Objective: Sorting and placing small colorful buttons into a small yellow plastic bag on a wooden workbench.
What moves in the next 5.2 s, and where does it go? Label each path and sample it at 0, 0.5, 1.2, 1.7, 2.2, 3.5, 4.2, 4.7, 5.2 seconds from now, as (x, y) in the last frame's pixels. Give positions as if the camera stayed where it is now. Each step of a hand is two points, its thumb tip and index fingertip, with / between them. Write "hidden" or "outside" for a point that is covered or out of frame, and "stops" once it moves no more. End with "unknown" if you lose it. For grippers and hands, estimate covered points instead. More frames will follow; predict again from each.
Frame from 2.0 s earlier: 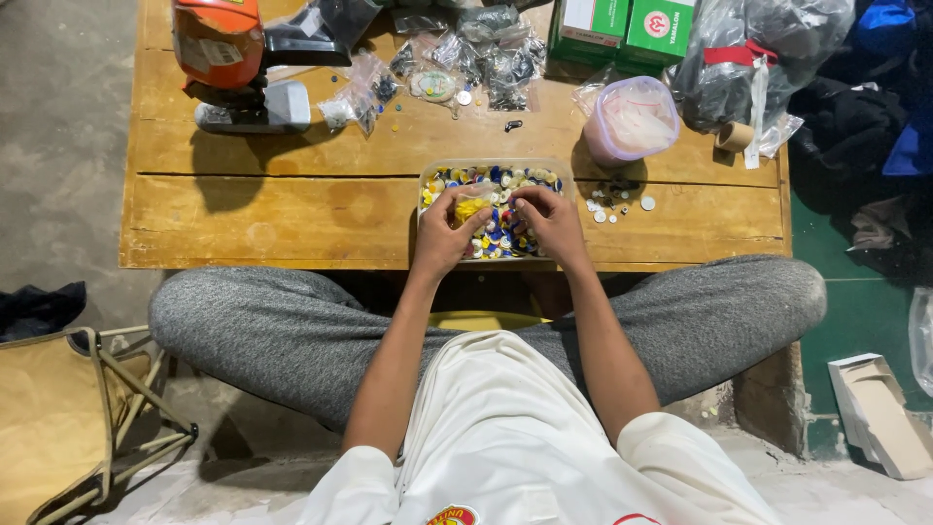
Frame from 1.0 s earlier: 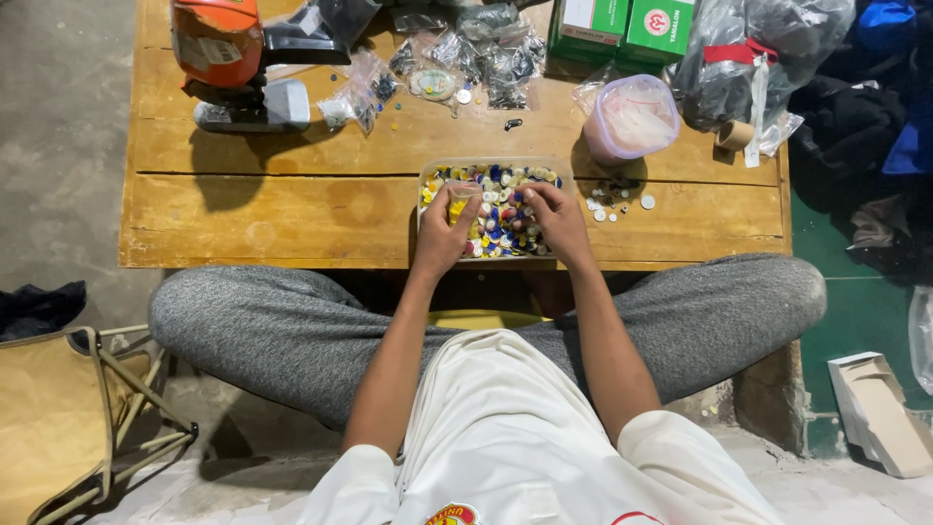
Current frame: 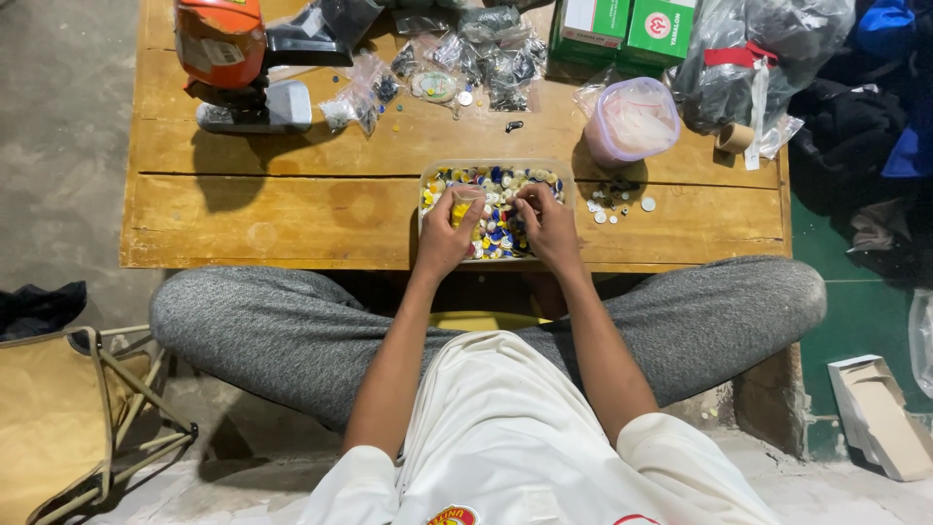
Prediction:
left hand: (484, 198)/(482, 193) (495, 211)/(490, 205) (504, 224)/(499, 205) (494, 213)/(480, 183) (491, 214)/(472, 195) (491, 211)/(474, 192) (485, 205)/(475, 188) stops
right hand: (517, 201)/(517, 195) (512, 200)/(513, 192) (519, 196)/(512, 189) (505, 232)/(494, 204) (516, 205)/(507, 191) (526, 191)/(514, 183) (514, 211)/(507, 199) (510, 208)/(505, 201) (515, 205)/(510, 196)

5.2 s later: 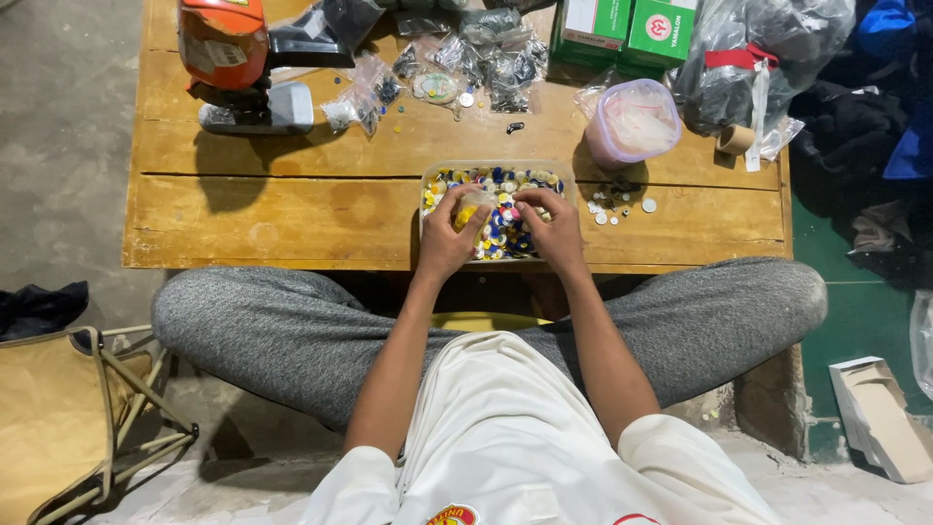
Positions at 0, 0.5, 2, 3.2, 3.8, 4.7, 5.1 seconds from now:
left hand: (486, 206)/(478, 187) (501, 214)/(499, 197) (492, 209)/(479, 188) stops
right hand: (516, 206)/(511, 196) (518, 200)/(521, 188) (507, 227)/(506, 204) (511, 211)/(509, 196) (537, 204)/(523, 178) (523, 208)/(512, 187) (509, 220)/(503, 211)

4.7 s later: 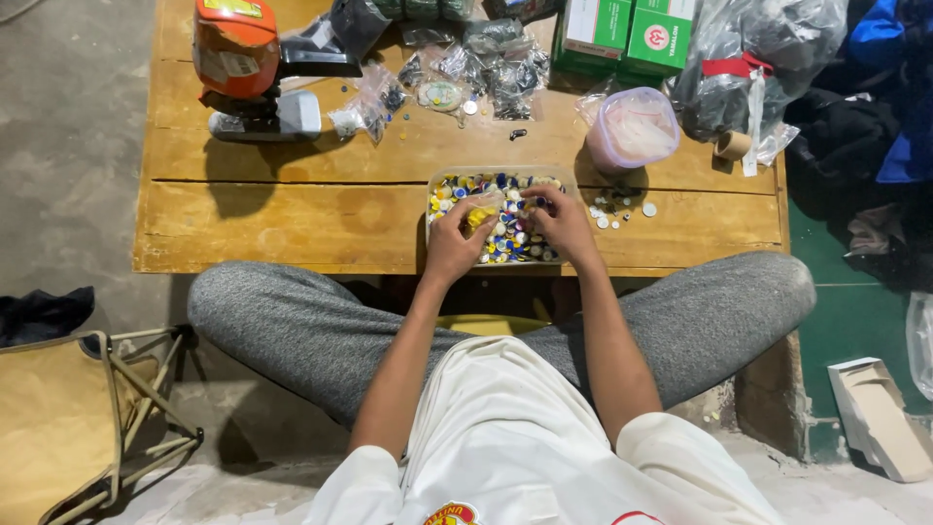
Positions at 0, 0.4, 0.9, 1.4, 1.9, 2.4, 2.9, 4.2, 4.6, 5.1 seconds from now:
small clear plastic bag of yellow buttons: (483, 213) (478, 209) (475, 209) (476, 209) (484, 219) (494, 229) (482, 213) stops
left hand: (497, 217)/(488, 201) (493, 214)/(484, 199) (493, 208)/(483, 195) (492, 208)/(483, 195) (505, 217)/(496, 200) (518, 238)/(515, 213) (500, 208)/(495, 203) (496, 216)/(475, 187) (500, 218)/(484, 199) (498, 217)/(485, 207)
right hand: (529, 211)/(517, 191) (515, 223)/(509, 215) (508, 248)/(496, 242) (496, 253)/(492, 243) (513, 236)/(508, 229) (514, 221)/(512, 212) (504, 246)/(508, 209) (525, 218)/(512, 191) (516, 218)/(511, 202) (521, 226)/(516, 214)

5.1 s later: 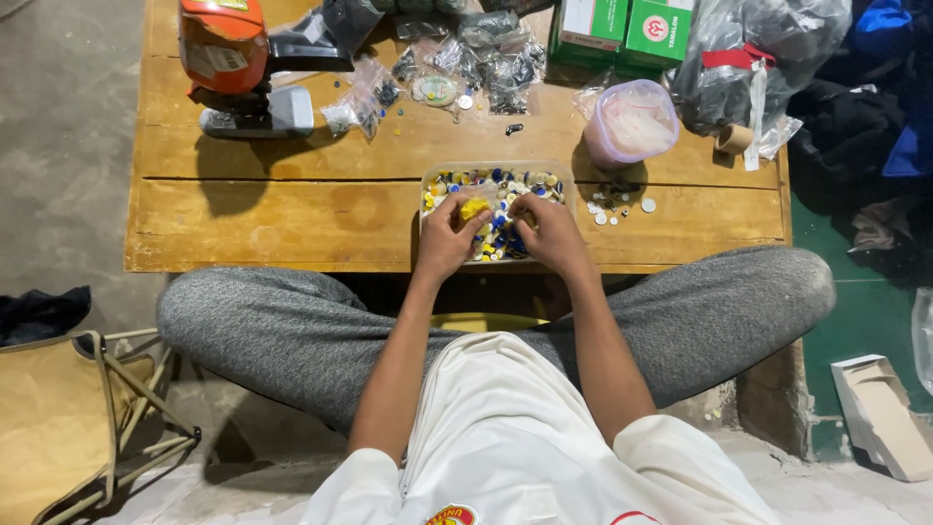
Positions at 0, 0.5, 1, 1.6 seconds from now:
small clear plastic bag of yellow buttons: (475, 206) (473, 217) (486, 226) (478, 203)
left hand: (490, 215)/(477, 205) (497, 215)/(486, 210) (505, 234)/(502, 215) (493, 219)/(484, 200)
right hand: (515, 224)/(509, 212) (520, 219)/(514, 211) (509, 213)/(501, 207) (492, 228)/(502, 195)

